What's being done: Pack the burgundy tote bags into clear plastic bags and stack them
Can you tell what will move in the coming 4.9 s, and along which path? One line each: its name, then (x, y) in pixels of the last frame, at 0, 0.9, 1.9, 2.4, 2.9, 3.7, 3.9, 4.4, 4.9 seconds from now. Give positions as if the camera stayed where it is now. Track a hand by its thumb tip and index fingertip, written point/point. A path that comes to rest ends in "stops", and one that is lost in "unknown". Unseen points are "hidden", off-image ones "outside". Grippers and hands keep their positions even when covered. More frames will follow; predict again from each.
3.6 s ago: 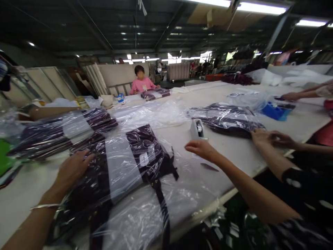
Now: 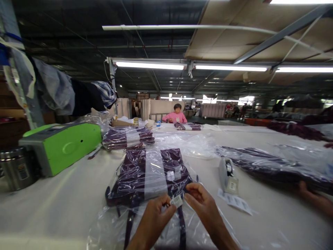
small white label backing sheet: (168, 205) (146, 204) hidden hidden (186, 195) (219, 185) (217, 186) stops
small white barcode sticker: (177, 201) (159, 163) (144, 162) (141, 159) stops
left hand: (174, 206)/(172, 214) (147, 222)/(150, 206) unknown
right hand: (183, 195)/(185, 191) (153, 160)/(156, 162) (140, 161)/(143, 161) (138, 161)/(139, 153) (188, 216)/(177, 207) (235, 183)/(237, 175) (228, 180)/(235, 169) (224, 178)/(228, 163) (228, 179)/(230, 177)

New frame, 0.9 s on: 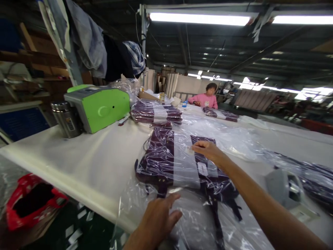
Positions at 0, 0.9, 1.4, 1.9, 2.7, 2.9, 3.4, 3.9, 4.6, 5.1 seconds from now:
small white label backing sheet: (175, 190) hidden hidden (250, 220) (274, 204) (265, 200) (260, 198) (265, 199) (265, 207) (265, 207)
small white barcode sticker: (191, 150) (168, 141) (167, 138) stops
grey tape dispenser: (288, 192) (288, 192) (288, 192) (288, 192) (288, 192) (288, 189) (286, 190) (288, 191) (285, 189) (282, 189)
right hand: (191, 148)/(192, 151) (167, 140)/(169, 141) (167, 141)/(169, 133) outside/(230, 226) (313, 216)/(320, 207) (292, 204)/(312, 195) (281, 197)/(297, 182) (290, 201)/(293, 199) (281, 198)/(284, 195) (216, 167)/(215, 152)

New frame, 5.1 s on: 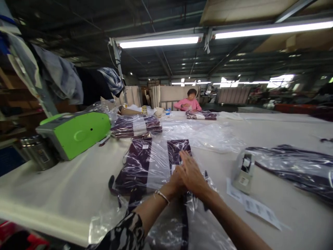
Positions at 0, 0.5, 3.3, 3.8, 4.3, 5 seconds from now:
burgundy tote bag in clear plastic bag: (158, 170) (159, 171) (163, 174) (164, 175) (166, 178) (161, 184)
left hand: (194, 180)/(193, 167) (138, 173)/(138, 166) (176, 242)/(179, 204) outside/(147, 241) (97, 241)/(102, 238) outside
right hand: (178, 165)/(179, 152) (177, 170)/(179, 163) unknown

